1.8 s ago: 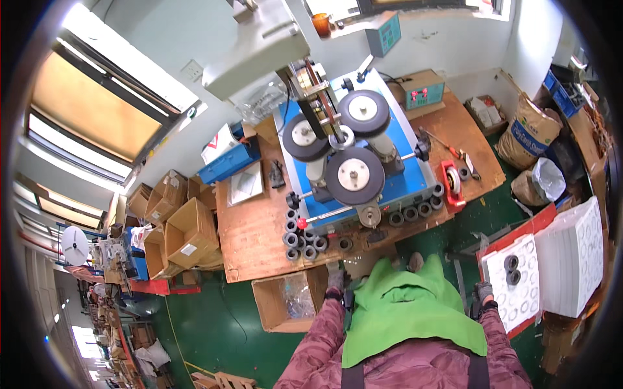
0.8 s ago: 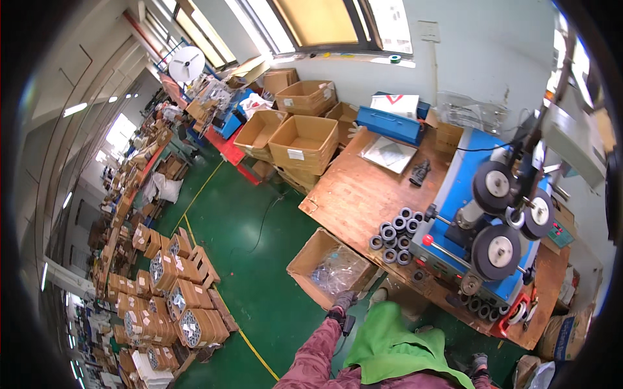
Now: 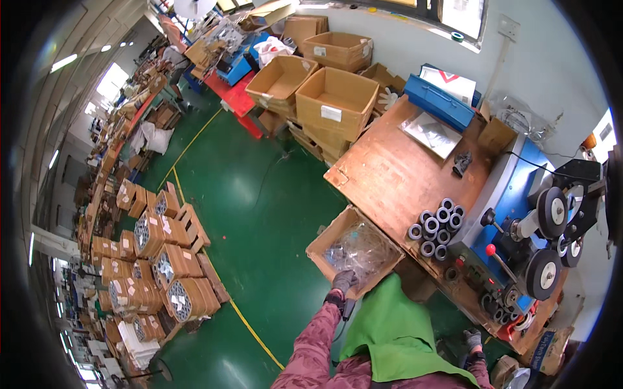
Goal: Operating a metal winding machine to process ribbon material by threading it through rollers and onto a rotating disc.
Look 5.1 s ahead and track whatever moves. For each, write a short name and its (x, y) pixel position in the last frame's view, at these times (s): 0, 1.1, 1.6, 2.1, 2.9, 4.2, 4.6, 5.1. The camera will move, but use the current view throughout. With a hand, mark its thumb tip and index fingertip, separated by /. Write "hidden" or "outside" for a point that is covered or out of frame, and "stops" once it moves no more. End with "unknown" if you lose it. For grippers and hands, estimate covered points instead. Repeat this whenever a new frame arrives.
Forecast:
empty cardboard box with white label: (337, 100) (337, 100) (339, 99) (360, 105) (393, 169) stops
left hand: (352, 270)/(355, 272) (328, 197)/(329, 200) (327, 113)/(330, 100) (333, 139)/(333, 132) (353, 224)/(356, 211) (404, 277)/(402, 275) (427, 290)/(425, 287) (423, 275)/(421, 275)
right hand: (463, 332)/(464, 332) (383, 365)/(380, 366) (362, 368)/(360, 369) (337, 375)/(333, 375) outside (447, 360)/(445, 359) (467, 355)/(469, 352) (458, 353)/(457, 352)

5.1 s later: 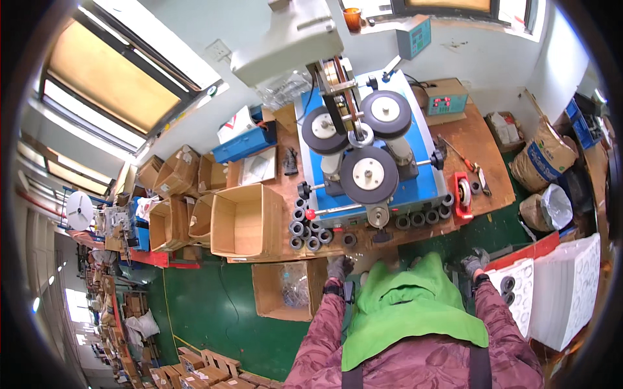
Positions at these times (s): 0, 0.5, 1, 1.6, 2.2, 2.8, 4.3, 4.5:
tape-wrapped ring core: (361, 135) (361, 135) (361, 135) (361, 135) (361, 135) (361, 135) hidden (373, 143)
left hand: (342, 255)/(345, 255) (346, 217)/(360, 217) (344, 220)/(360, 214) (344, 221)/(355, 217) (344, 226)/(354, 221) (320, 211)/(328, 208) (391, 150)/(388, 132) (372, 137)/(374, 134)
right hand: (460, 266)/(459, 266) (470, 282)/(471, 283) (471, 281)/(470, 284) (473, 273)/(475, 272) (478, 256)/(479, 253) (437, 182)/(427, 173) (385, 128)/(382, 127) (372, 124)/(373, 119)

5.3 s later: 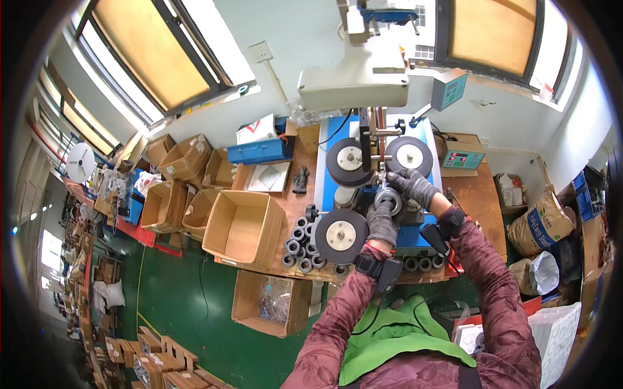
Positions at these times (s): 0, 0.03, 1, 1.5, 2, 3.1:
tape-wrapped ring core: (387, 201) (385, 202) hidden hidden (393, 307) (316, 264)
left hand: (391, 198)/(389, 194) (390, 198)/(388, 194) (385, 285)/(386, 285) (359, 288)/(360, 287) (383, 309)/(390, 308) (312, 275)/(318, 264)
right hand: (393, 178)/(393, 181) (388, 178)/(389, 180) (461, 302)/(459, 302) (447, 319)/(447, 324) (383, 325)/(393, 303) (382, 195)/(389, 165)

